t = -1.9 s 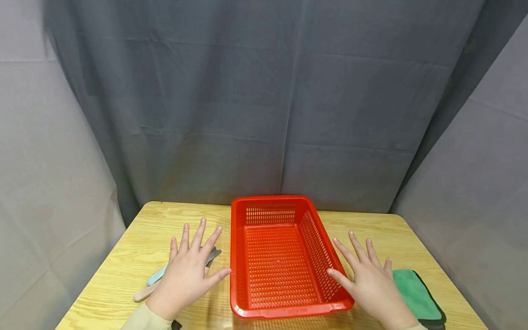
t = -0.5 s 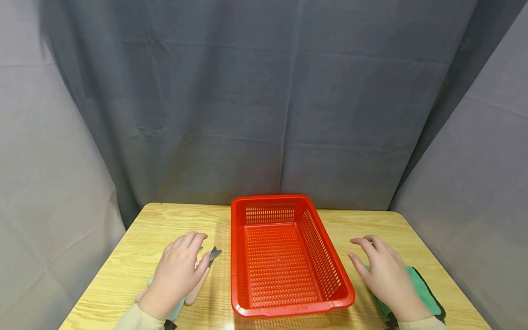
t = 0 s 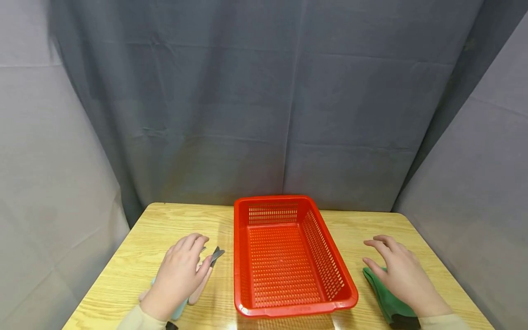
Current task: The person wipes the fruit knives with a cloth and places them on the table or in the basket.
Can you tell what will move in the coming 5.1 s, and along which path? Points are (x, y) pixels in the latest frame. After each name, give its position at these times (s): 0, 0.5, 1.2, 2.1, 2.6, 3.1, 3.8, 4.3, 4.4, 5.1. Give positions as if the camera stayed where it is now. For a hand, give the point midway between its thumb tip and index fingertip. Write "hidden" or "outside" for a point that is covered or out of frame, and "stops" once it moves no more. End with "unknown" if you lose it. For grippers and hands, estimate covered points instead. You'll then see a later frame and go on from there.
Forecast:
green cloth with black trim: (394, 301) (394, 301) (397, 295) (391, 292) (390, 294) (391, 299) (394, 296) (394, 289) (391, 287) (376, 271)
left hand: (219, 247) (216, 250) (216, 252) (216, 254) (217, 255) (217, 258) (217, 260) (215, 263) stops
right hand: (369, 250) (383, 267) (383, 279) (386, 282) (385, 283) (385, 288) (387, 281) (385, 270) (383, 267) (380, 249)

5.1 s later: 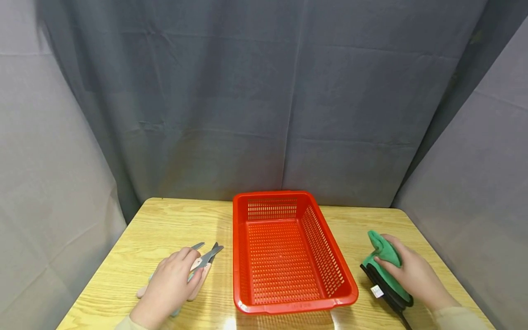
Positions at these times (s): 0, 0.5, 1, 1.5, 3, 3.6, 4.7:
green cloth with black trim: (387, 273) (386, 271) (386, 269) (386, 268) (387, 267) (386, 264) (344, 250)
fruit knife with light blue handle: (198, 270) (198, 270) (198, 270) (196, 276) (183, 263) (187, 242) (225, 235)
left hand: (211, 261) (207, 261) (199, 282) (199, 285) (191, 268) (195, 246) (228, 239)
right hand: (381, 245) (384, 244) (391, 243) (393, 242) (393, 243) (391, 241) (347, 234)

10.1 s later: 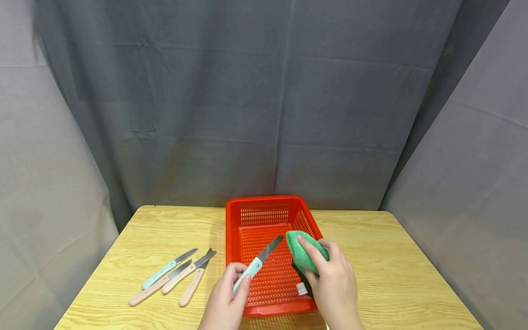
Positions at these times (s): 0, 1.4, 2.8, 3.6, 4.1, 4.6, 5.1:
green cloth with black trim: (307, 254) (301, 257) (303, 255) (286, 264) (298, 257) (302, 256) (288, 264)
right hand: (307, 251) (302, 255) (303, 253) (287, 263) (298, 254) (302, 254) (293, 262)

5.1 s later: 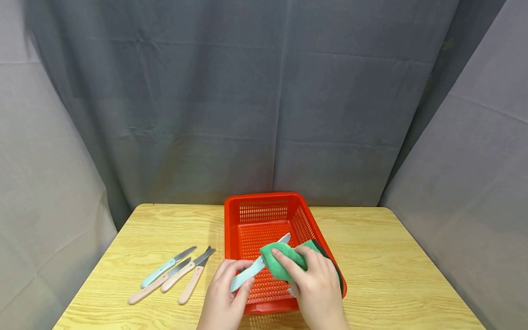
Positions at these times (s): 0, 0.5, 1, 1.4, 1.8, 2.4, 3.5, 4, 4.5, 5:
green cloth with black trim: (287, 261) (305, 253) (312, 252) (317, 256) stops
fruit knife with light blue handle: (259, 264) (265, 265) (265, 266) (264, 259) (274, 269) (274, 283) (279, 293) stops
left hand: (262, 268) (266, 270) (265, 270) (265, 263) (276, 268) (276, 279) (266, 283) (255, 258) (216, 266) (206, 280)
right hand: (292, 260) (303, 251) (310, 249) (315, 252) stops

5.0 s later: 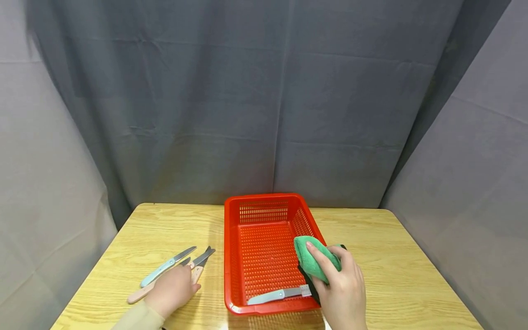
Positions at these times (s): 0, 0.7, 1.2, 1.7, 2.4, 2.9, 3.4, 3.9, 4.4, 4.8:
green cloth with black trim: (317, 259) (317, 259) (317, 259) (317, 259) (316, 259) (312, 258) (290, 260) (284, 260) (291, 253) (302, 249)
fruit knife with pale pink handle: (197, 272) (199, 271) (204, 269) (200, 262) (204, 257) (229, 255) (258, 261) (264, 263) (265, 262) (264, 266)
left hand: (205, 280) (204, 281) (204, 281) (202, 279) (208, 271) (227, 267) (252, 273) (258, 275) stops
right hand: (317, 257) (318, 257) (318, 257) (318, 257) (316, 256) (311, 256) (292, 258) (284, 260) (292, 252) (300, 247)

